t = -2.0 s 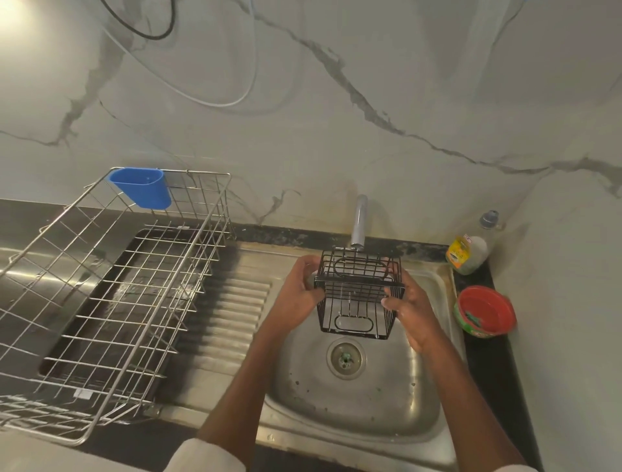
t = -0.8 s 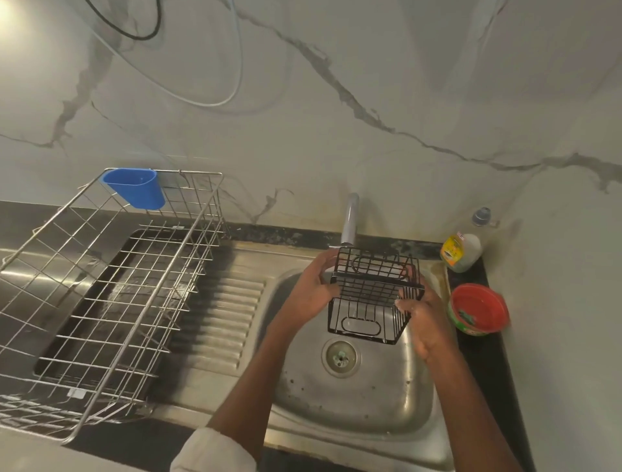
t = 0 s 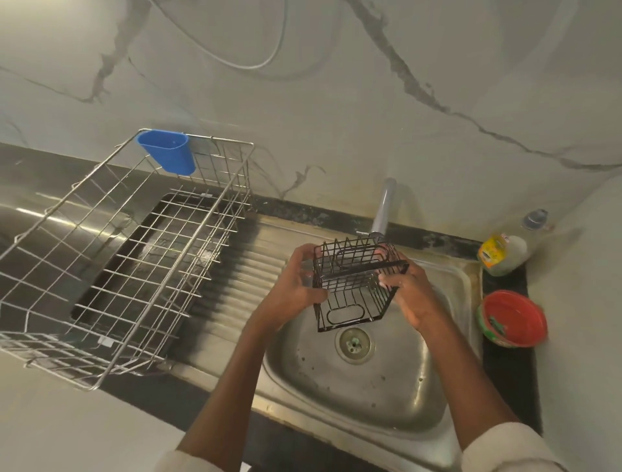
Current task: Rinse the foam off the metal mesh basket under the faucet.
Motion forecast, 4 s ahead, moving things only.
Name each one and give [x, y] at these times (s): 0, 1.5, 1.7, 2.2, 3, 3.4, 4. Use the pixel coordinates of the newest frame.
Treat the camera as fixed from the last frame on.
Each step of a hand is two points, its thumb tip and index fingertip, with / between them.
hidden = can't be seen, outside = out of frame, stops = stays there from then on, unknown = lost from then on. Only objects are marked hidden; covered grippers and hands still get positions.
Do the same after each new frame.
black wire mesh basket: [354, 282] [329, 299] [326, 299] [347, 287] [341, 277] [335, 275] [374, 293]
left hand: [324, 300]/[322, 255] [329, 313]/[297, 277] [322, 304]/[298, 265] [330, 265]/[336, 235] [320, 261]/[326, 229] [325, 271]/[314, 236] [351, 261]/[372, 238]
right hand: [381, 284]/[375, 257] [358, 228]/[360, 231] [351, 230]/[342, 242] [381, 281]/[389, 257] [374, 284]/[381, 242] [373, 269]/[373, 239] [397, 302]/[421, 264]

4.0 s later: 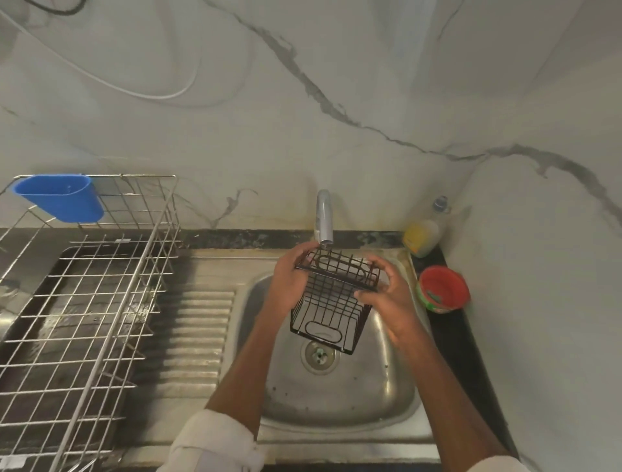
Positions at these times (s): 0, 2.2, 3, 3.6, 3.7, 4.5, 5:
black wire mesh basket: [334, 298] [300, 309] [350, 290] [365, 300] [367, 297] [358, 295] [364, 291]
left hand: [305, 273]/[319, 248] [270, 259]/[270, 246] [323, 273]/[328, 267] [316, 255]/[322, 257] [318, 249]/[326, 252] [328, 248]/[340, 256] [329, 269]/[342, 257]
right hand: [357, 300]/[369, 260] [326, 244]/[305, 265] [349, 281]/[374, 250] [375, 283]/[404, 259] [377, 282]/[409, 259] [354, 285]/[390, 267] [349, 290]/[391, 276]

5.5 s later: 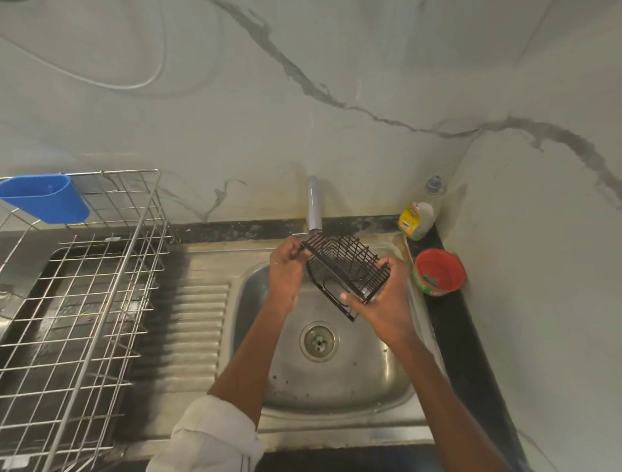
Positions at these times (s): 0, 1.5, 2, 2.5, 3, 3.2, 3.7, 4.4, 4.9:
black wire mesh basket: [346, 272] [352, 295] [327, 305] [333, 312] [334, 308] [343, 304] [365, 275] [363, 275] [345, 282]
left hand: [311, 253]/[313, 247] [322, 303]/[319, 310] [290, 309]/[289, 303] [310, 286]/[314, 286] [295, 282]/[311, 293] [293, 272]/[322, 289] [305, 240]/[337, 257] [316, 273]/[327, 275] [307, 267]/[320, 265]
right hand: [343, 298]/[377, 265] [332, 285]/[369, 286] [382, 262]/[366, 287] [352, 264]/[358, 273] [351, 279]/[384, 265] [347, 298]/[396, 258] [351, 311]/[397, 261] [357, 320]/[394, 268] [339, 316]/[374, 270]

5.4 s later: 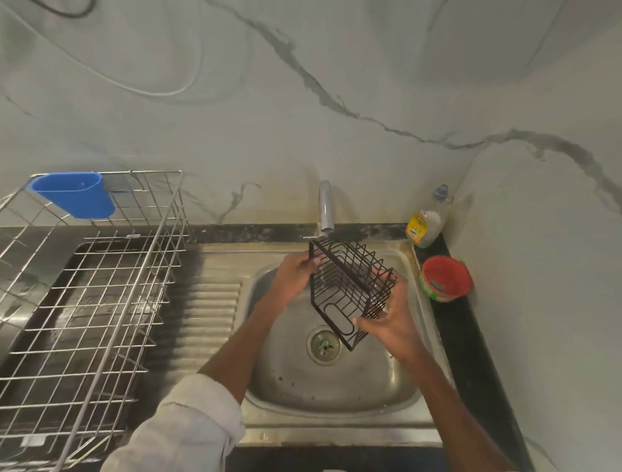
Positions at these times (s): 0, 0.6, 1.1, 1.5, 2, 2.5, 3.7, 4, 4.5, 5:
black wire mesh basket: [350, 289] [324, 285] [299, 286] [287, 283] [309, 278] [323, 291] [361, 307] [349, 296] [355, 290] [325, 289]
left hand: [319, 259]/[325, 257] [290, 291]/[290, 264] [290, 310]/[266, 265] [291, 310]/[254, 272] [306, 317]/[278, 270] [309, 337]/[296, 285] [316, 253]/[335, 273] [313, 252]/[332, 263] [322, 247]/[341, 250] [288, 247]/[312, 256]
right hand: [350, 324]/[381, 269] [355, 298]/[348, 248] [326, 271]/[307, 239] [310, 266]/[296, 240] [343, 268]/[335, 250] [356, 261]/[347, 279] [362, 326]/[388, 279] [359, 327]/[383, 272] [347, 322]/[383, 290] [349, 316]/[342, 306]

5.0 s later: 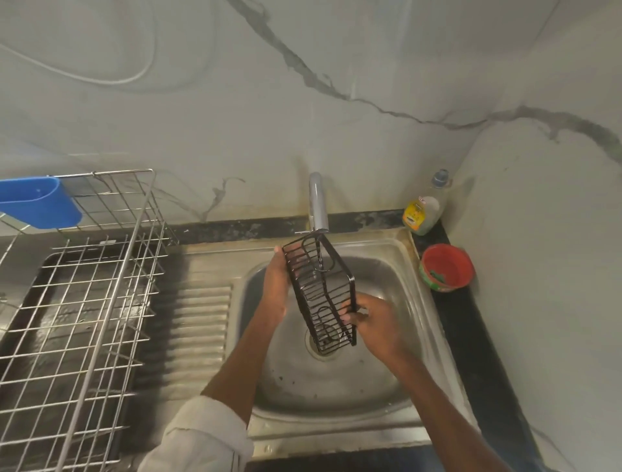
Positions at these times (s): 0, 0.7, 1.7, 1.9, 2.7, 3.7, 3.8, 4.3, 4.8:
black wire mesh basket: [322, 291] [341, 293] [336, 277] [345, 273] [338, 278] [314, 318] [319, 314] [313, 326] [319, 313]
left hand: [280, 248]/[306, 254] [330, 263]/[327, 253] [327, 283]/[332, 239] [334, 271]/[349, 232] [296, 279]/[312, 255] [299, 337]/[285, 294] [304, 334]/[282, 290] [283, 290]/[285, 296] [291, 294]/[291, 275]
right hand: [349, 318]/[341, 309] [354, 326]/[345, 311] [352, 284]/[367, 242] [364, 278]/[365, 249] [352, 305]/[366, 271] [330, 285]/[334, 282] [338, 288]/[347, 274] [329, 313]/[342, 274] [330, 331]/[347, 279]

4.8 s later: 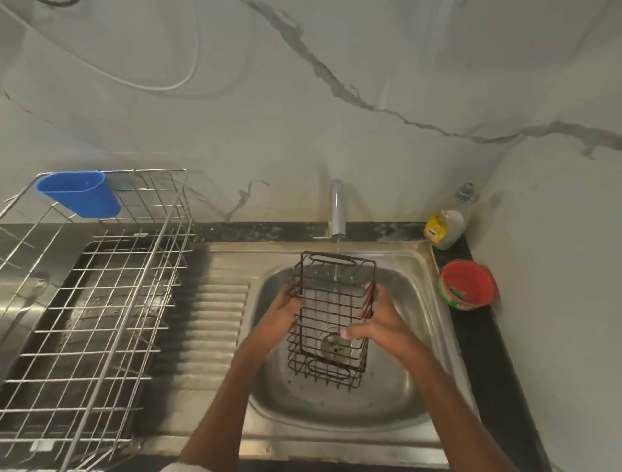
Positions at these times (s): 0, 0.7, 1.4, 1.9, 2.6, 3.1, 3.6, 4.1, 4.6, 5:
black wire mesh basket: [331, 318] [341, 297] [320, 301] [344, 279] [357, 280] [338, 299] [328, 310] [349, 279] [307, 274] [339, 277]
left hand: [305, 296]/[306, 278] [324, 260]/[333, 256] [317, 301]/[309, 267] [325, 290]/[320, 247] [317, 276]/[331, 263] [294, 289]/[305, 285] [287, 294]/[303, 292] [316, 248]/[331, 267] [276, 249]/[294, 270] [316, 249]/[319, 263]
right hand: [340, 337]/[361, 287] [352, 284]/[349, 277] [357, 287]/[374, 253] [377, 271]/[373, 243] [368, 323]/[389, 272] [352, 344]/[374, 287] [345, 273]/[352, 268] [388, 275]/[388, 274] [343, 283]/[339, 279] [368, 301]/[368, 299]

